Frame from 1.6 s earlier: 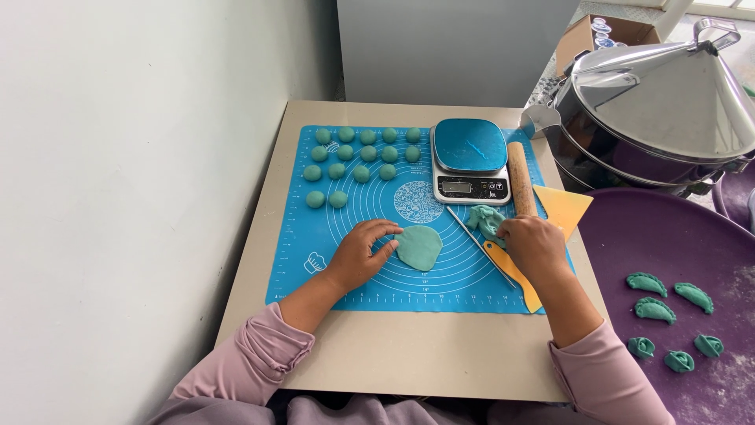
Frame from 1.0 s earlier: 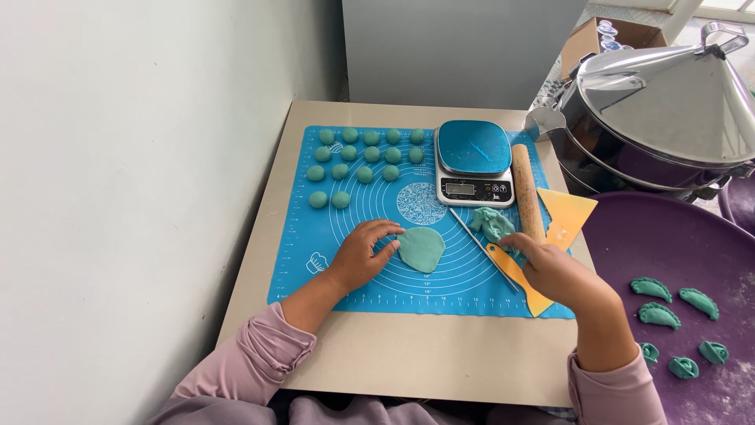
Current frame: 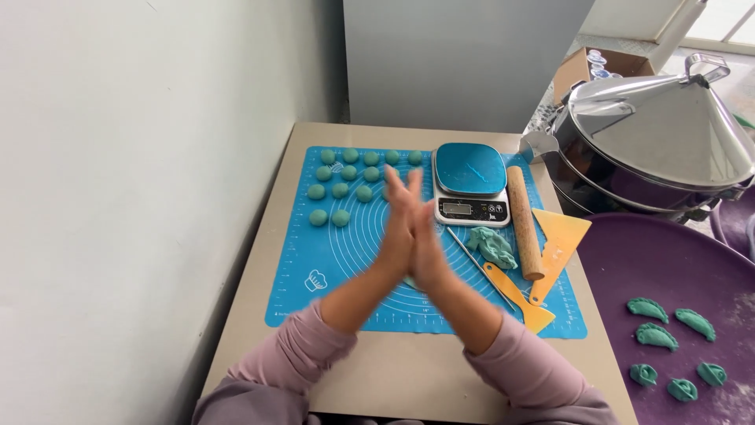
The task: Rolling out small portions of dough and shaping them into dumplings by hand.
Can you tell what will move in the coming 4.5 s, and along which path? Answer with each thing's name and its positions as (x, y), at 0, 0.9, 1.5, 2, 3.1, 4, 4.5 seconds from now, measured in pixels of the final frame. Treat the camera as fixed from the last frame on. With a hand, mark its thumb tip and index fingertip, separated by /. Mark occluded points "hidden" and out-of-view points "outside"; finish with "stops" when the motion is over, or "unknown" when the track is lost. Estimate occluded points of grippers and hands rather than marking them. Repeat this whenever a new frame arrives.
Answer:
left hand: (409, 180)/(397, 153) (427, 242)/(409, 216) (401, 240)/(402, 231) (399, 242)/(398, 237) (398, 242)/(397, 236) (402, 249)/(402, 242) (399, 244)/(398, 243)
right hand: (426, 209)/(415, 172) (449, 196)/(434, 176) (415, 212)/(406, 198) (400, 252)/(399, 244) (402, 244)/(402, 241) (405, 244)/(401, 245) (411, 241)/(406, 247)

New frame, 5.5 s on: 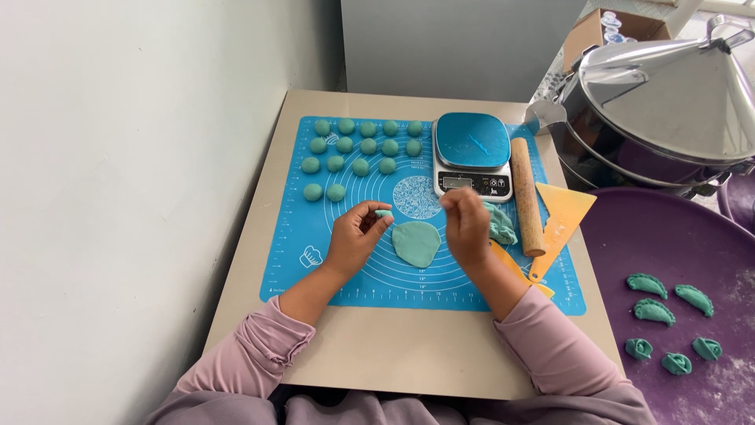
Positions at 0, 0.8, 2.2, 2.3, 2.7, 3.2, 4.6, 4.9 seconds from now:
small green dough piece: (383, 214) (408, 235) (416, 242) stops
small yellow spatula with handle: (519, 272) (519, 272) (519, 272) (519, 272) (519, 272) (519, 272) (498, 275) (494, 275)
left hand: (389, 217)/(390, 208) (411, 239)/(410, 207) (403, 247)/(408, 241) (405, 251)/(409, 244) (405, 252)/(407, 246) (406, 255)/(404, 246) (407, 273)/(403, 248) (409, 280)/(403, 244)
right hand: (444, 198)/(442, 204) (416, 231)/(411, 230) (427, 249)/(429, 234) (425, 257)/(427, 240) (421, 258)/(424, 242) (478, 244)/(491, 254) (496, 262)/(504, 245) (498, 264)/(501, 242)

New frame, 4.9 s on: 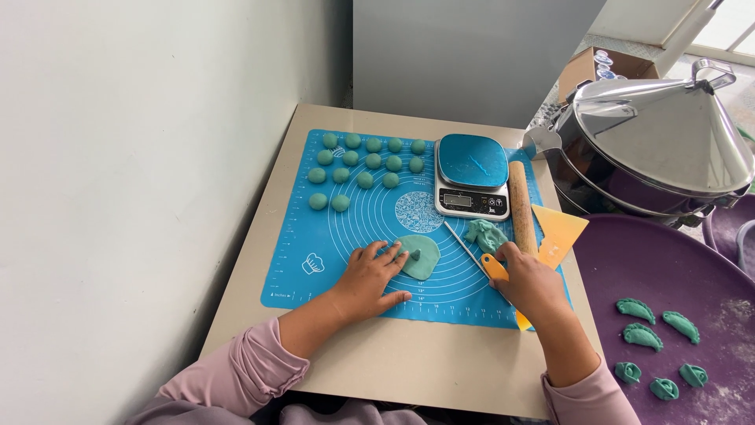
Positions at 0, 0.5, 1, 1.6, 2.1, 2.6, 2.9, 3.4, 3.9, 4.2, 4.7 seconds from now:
small yellow spatula with handle: (503, 280) (507, 250) (482, 250) (465, 245) (465, 232) (441, 218) (414, 229) (422, 235) (430, 249) (450, 229) (435, 219)
right hand: (496, 281)/(500, 260) (498, 246)/(501, 247) (492, 248)/(492, 233) (482, 246)/(495, 218) (483, 239)/(484, 219) (456, 252)/(453, 234) (443, 254)/(440, 242) (429, 255)/(427, 247) (432, 266)/(430, 259) (467, 247)/(459, 241) (445, 238)/(448, 236)

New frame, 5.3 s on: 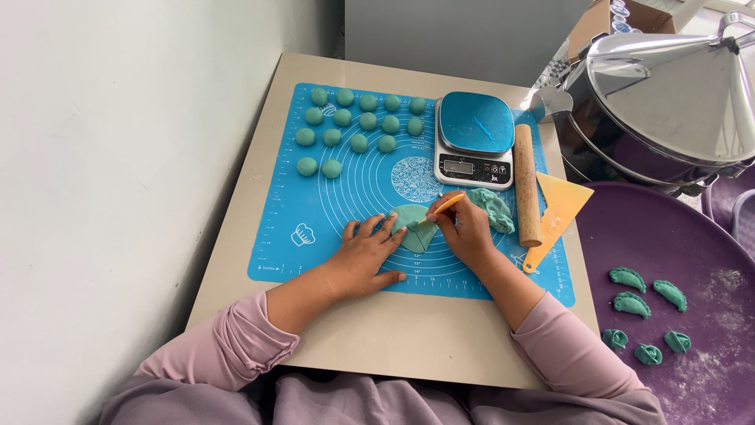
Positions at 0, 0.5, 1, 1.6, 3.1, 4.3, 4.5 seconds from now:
small yellow spatula with handle: (441, 209) (442, 205) (443, 203) (472, 188) (412, 187) (399, 209) (399, 208)
left hand: (405, 275)/(403, 233) (405, 275)/(403, 232) (406, 274)/(403, 232) (405, 273)/(402, 228) (395, 254)/(389, 214) (399, 222)/(397, 221) (400, 222)/(398, 220)
right hand: (432, 210)/(437, 206) (434, 207)/(438, 204) (436, 206)/(441, 202) (450, 190)/(462, 180) (404, 194)/(402, 181) (448, 189)/(456, 171) (447, 189)/(450, 174)

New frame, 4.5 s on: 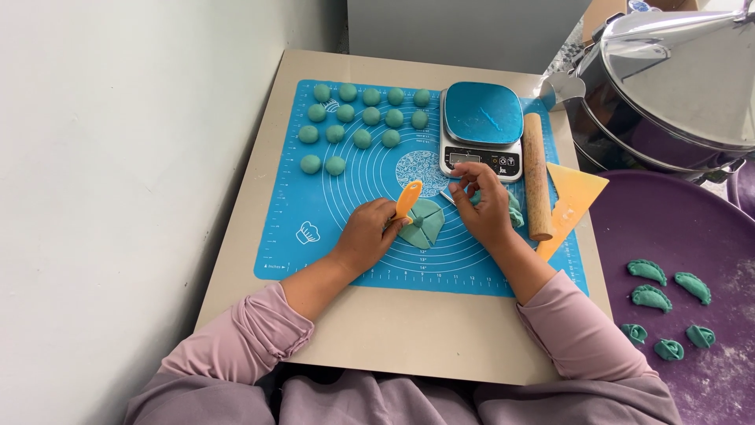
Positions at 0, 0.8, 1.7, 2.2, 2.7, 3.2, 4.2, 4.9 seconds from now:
small yellow spatula with handle: (405, 204) (375, 201) (356, 211) (349, 210) (357, 209) (362, 194) stops
left hand: (406, 218)/(404, 216) (389, 220)/(380, 223) (373, 213)/(371, 187) (375, 217)/(377, 193) (379, 215)/(380, 192) (386, 219)/(388, 197) (406, 201)/(407, 193) (410, 201)/(415, 197)
right hand: (453, 183)/(456, 167) (448, 190)/(447, 186) (462, 192)/(466, 215) (456, 198)/(464, 223) (459, 197)/(466, 226) (439, 198)/(450, 216) (432, 204)/(431, 201) (433, 199)/(431, 197)

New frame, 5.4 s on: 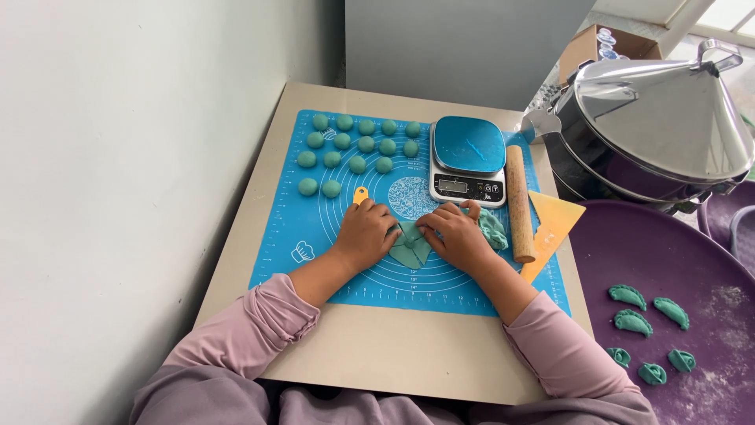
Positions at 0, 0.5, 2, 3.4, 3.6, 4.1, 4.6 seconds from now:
left hand: (399, 230)/(396, 225) (404, 229)/(404, 226) (403, 238)/(403, 235) (403, 243)/(399, 242) (400, 246)/(398, 244) (402, 251)/(400, 254) (406, 252)/(403, 252)
right hand: (423, 228)/(420, 225) (417, 229)/(415, 223) (416, 226)/(411, 222) (414, 243)/(410, 235) stops

